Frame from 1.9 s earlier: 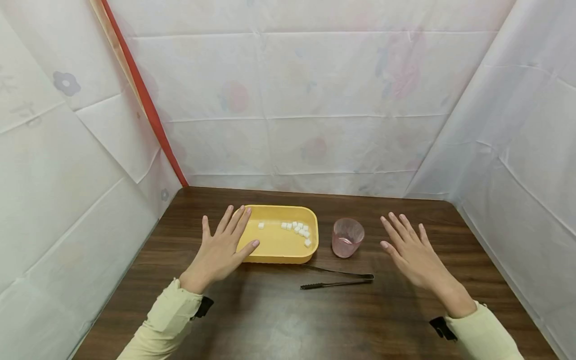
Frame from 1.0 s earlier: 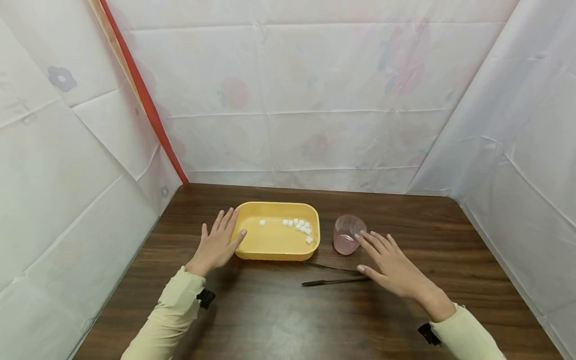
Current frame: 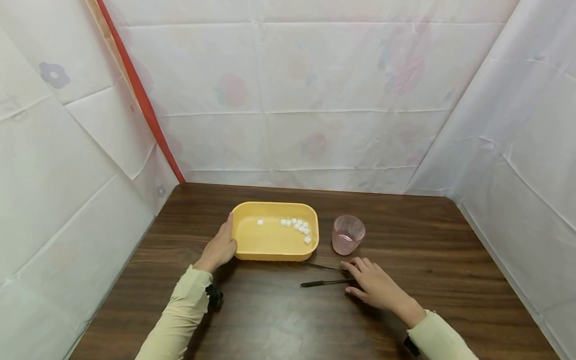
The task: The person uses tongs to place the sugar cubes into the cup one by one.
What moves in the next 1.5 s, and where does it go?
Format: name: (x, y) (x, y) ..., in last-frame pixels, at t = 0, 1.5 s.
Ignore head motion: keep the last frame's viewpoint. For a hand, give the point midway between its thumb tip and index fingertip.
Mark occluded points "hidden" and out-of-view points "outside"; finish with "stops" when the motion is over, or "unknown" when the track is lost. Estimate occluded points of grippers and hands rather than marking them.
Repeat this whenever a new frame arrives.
metal tongs: (337, 275) (339, 258)
right hand: (336, 278) (346, 265)

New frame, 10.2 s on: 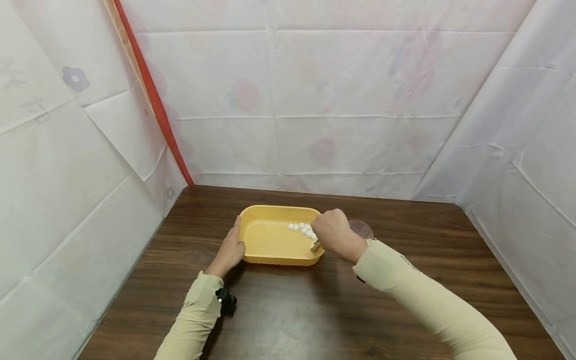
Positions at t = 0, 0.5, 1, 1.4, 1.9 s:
metal tongs: hidden (320, 235) (340, 226) (363, 225) (366, 235)
white sugar cube: hidden (309, 236) (321, 223) (343, 222) (352, 235)

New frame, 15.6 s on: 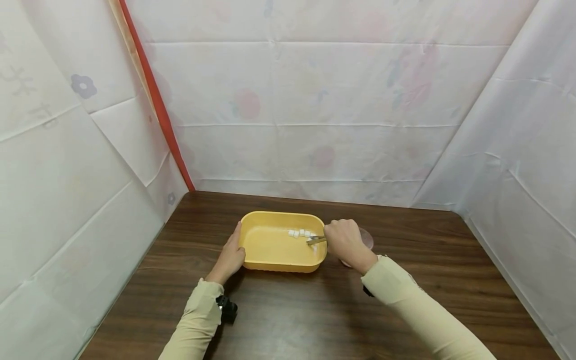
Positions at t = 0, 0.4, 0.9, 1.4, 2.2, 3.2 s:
metal tongs: (318, 240) (318, 239) (337, 232) (372, 238) (365, 248) (344, 229)
white sugar cube: (309, 240) (310, 239) (322, 230) (351, 235) (351, 249) (352, 250)
right hand: (326, 240) (327, 240) (352, 240) (386, 247) (375, 251) (362, 234)

